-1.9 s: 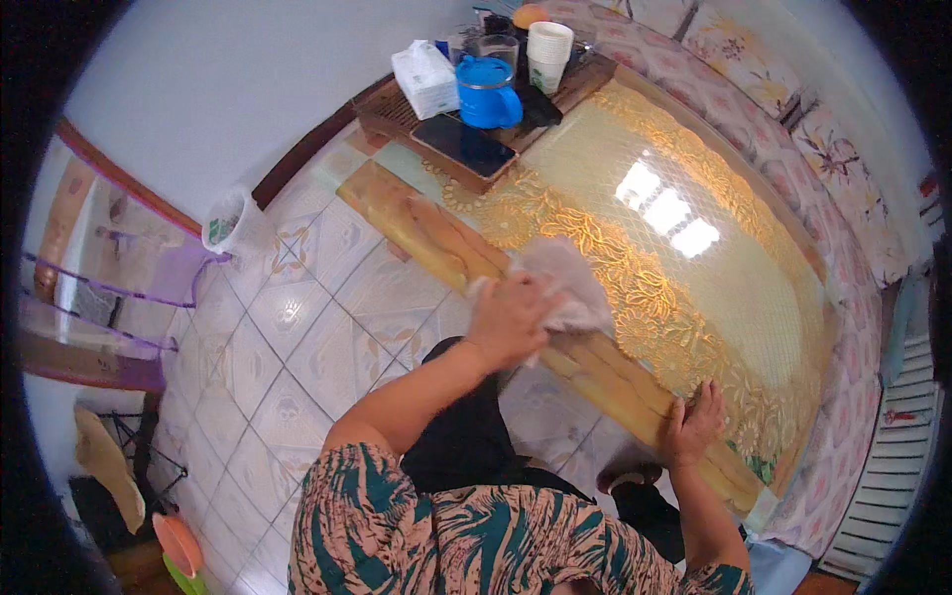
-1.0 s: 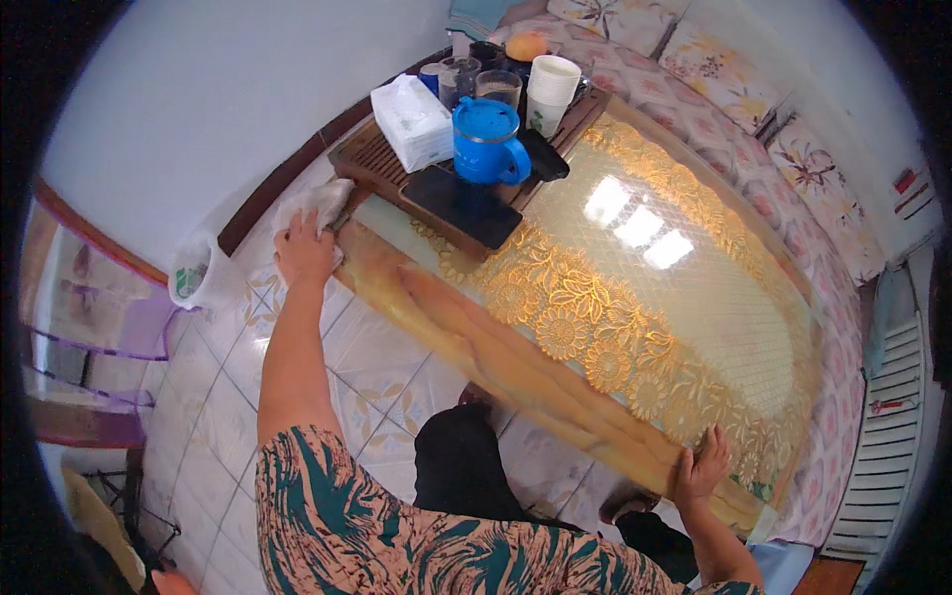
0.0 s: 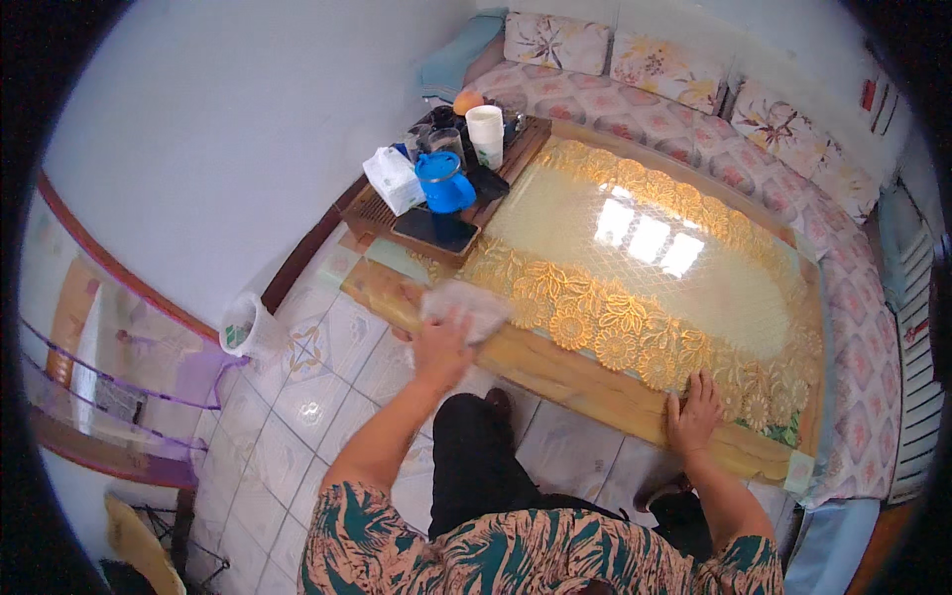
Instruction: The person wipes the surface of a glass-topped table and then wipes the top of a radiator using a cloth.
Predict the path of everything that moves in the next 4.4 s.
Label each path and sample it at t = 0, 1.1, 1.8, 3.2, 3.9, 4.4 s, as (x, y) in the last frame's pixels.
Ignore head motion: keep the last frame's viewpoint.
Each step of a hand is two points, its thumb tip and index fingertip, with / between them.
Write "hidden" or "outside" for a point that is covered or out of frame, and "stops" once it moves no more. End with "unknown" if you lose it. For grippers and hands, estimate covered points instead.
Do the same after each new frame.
pale pinkish-grey cloth: (461, 311) (346, 252) (375, 276) (631, 310) (517, 244) (525, 201)
left hand: (467, 351)/(470, 316) (353, 270)/(347, 251) (381, 304)/(377, 276) (641, 344)/(640, 312) (527, 266)/(521, 240) (532, 215)/(521, 197)
right hand: (675, 400)/(696, 375) (692, 413)/(711, 384) (683, 410)/(703, 382) (704, 427)/(730, 404) (709, 433)/(731, 407) (703, 443)/(729, 414)

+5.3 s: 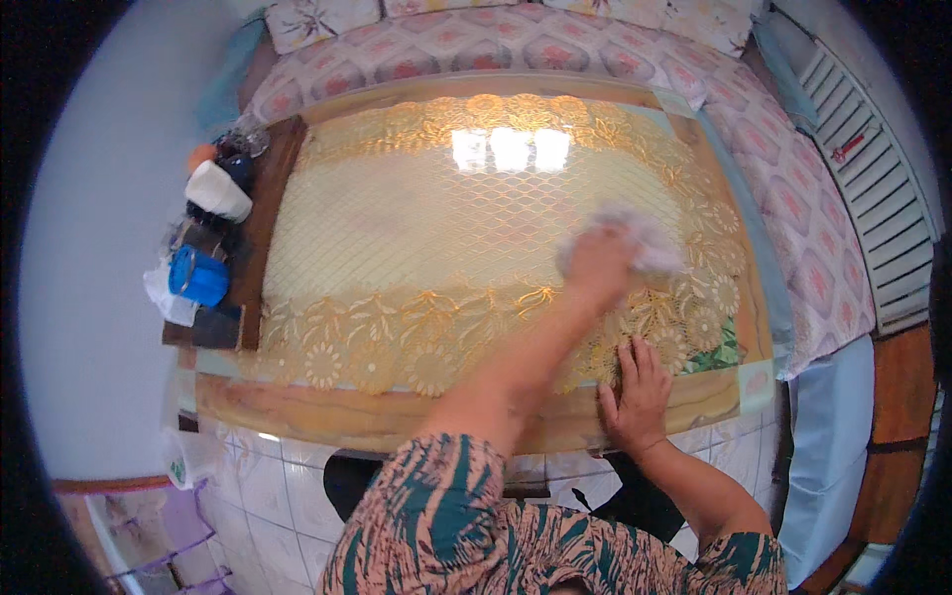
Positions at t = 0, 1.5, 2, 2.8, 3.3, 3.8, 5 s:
pale pinkish-grey cloth: (629, 242) (369, 359) (363, 366) (408, 383) (435, 353) (450, 297) (385, 368)
left hand: (615, 270)/(622, 237) (391, 394)/(376, 362) (389, 399)/(374, 367) (401, 438)/(411, 396) (422, 415)/(439, 367) (439, 330)/(448, 301) (371, 418)/(384, 377)
right hand: (600, 388)/(622, 344) (605, 369)/(621, 334) (567, 464)/(562, 454) unknown

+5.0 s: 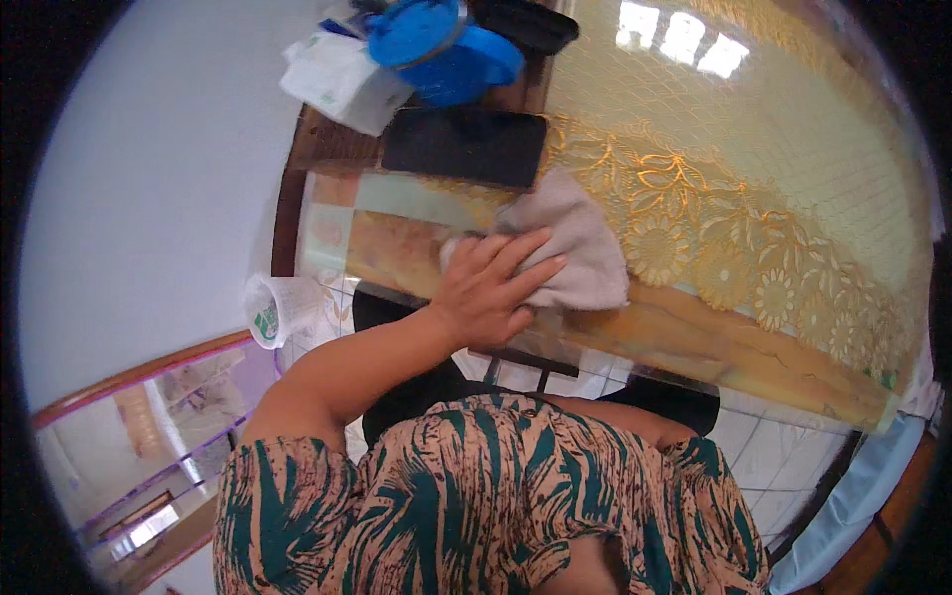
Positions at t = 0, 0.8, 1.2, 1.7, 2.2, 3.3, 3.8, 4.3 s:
pale pinkish-grey cloth: (562, 245) (370, 155) (367, 167) (435, 212) (460, 217) hidden (509, 189) (487, 203)
left hand: (522, 306)/(559, 261) (383, 195)/(374, 169) (394, 211)/(370, 182) (393, 199)/(404, 186) (458, 211)/(473, 197) (439, 179)/(457, 170) (502, 205)/(520, 204) (473, 223)/(497, 223)

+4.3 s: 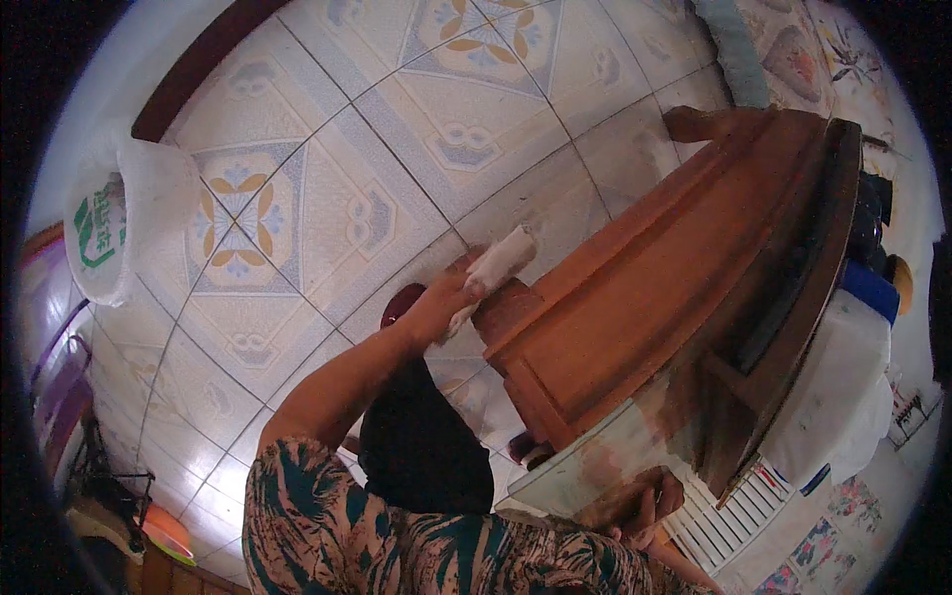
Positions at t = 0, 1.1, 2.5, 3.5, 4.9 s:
pale pinkish-grey cloth: (495, 271) (665, 256) (587, 248) (559, 348) (575, 251)
left hand: (476, 289)/(481, 289) (633, 319)/(678, 275) (563, 293)/(587, 251) (500, 415)/(551, 375) (546, 291)/(555, 249)
right hand: (609, 536)/(647, 489) (592, 521)/(625, 487) (616, 510)/(627, 487) (619, 501)/(623, 489) (607, 504)/(618, 494)

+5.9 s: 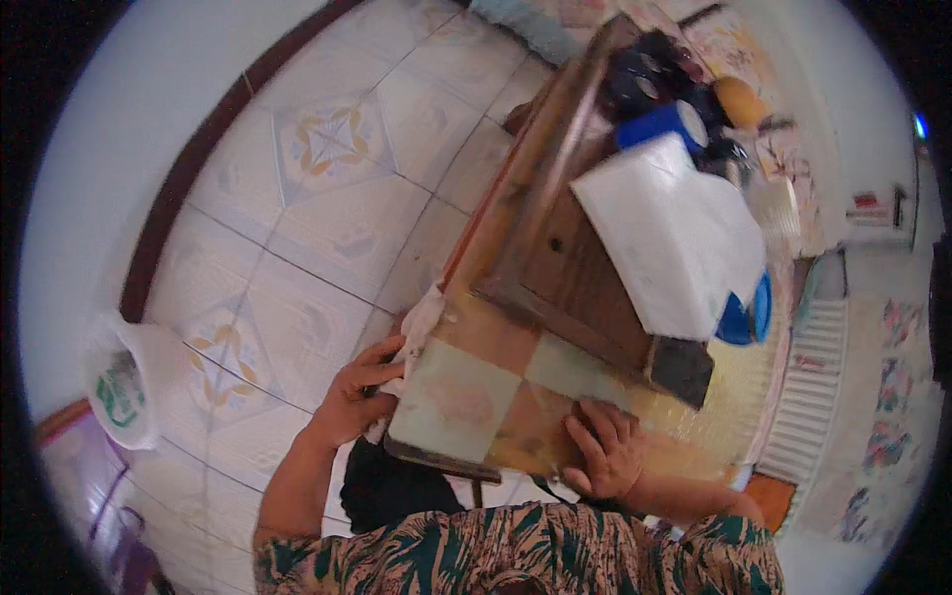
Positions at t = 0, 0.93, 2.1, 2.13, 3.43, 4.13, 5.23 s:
pale pinkish-grey cloth: (416, 330) (506, 333) (668, 384) (674, 387) (693, 386) (721, 432) (701, 254)
left hand: (390, 407)/(408, 367) (497, 374)/(520, 338) (548, 372)/(551, 346) (548, 374)/(551, 348) (547, 378)/(548, 350) (550, 383)/(555, 354) (532, 407)/(528, 368)
right hand: (561, 471)/(565, 422) (557, 428)/(567, 407) (641, 413)/(661, 388) (648, 412)/(666, 389) (667, 400)/(684, 382) (700, 429)/(715, 425) (679, 267)/(689, 247)

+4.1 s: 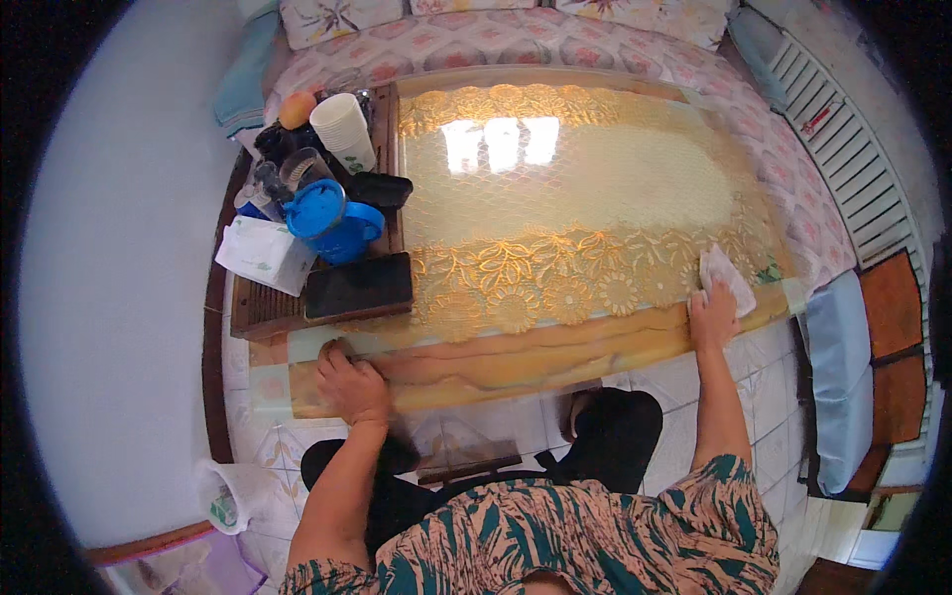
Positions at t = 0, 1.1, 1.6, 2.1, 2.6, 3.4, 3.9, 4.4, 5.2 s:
pale pinkish-grey cloth: (726, 281) (488, 153) (722, 260) (503, 319) (561, 317) (639, 307) (491, 306) (531, 277) (648, 292)
left hand: (354, 362)/(336, 342) (349, 384)/(330, 360) (348, 367)/(328, 352) (349, 354)/(332, 338) (358, 355)/(338, 339) (364, 352)/(345, 338) (363, 354)/(344, 339) (368, 358)/(350, 340) (372, 354)/(353, 337)
right hand: (693, 297)/(713, 279) (470, 185)/(473, 160) (691, 265)/(707, 250) (501, 377)/(498, 341) (536, 365)/(546, 327) (610, 340)/(623, 309) (492, 356)/(480, 317) (507, 320)/(505, 282) (621, 322)/(639, 294)

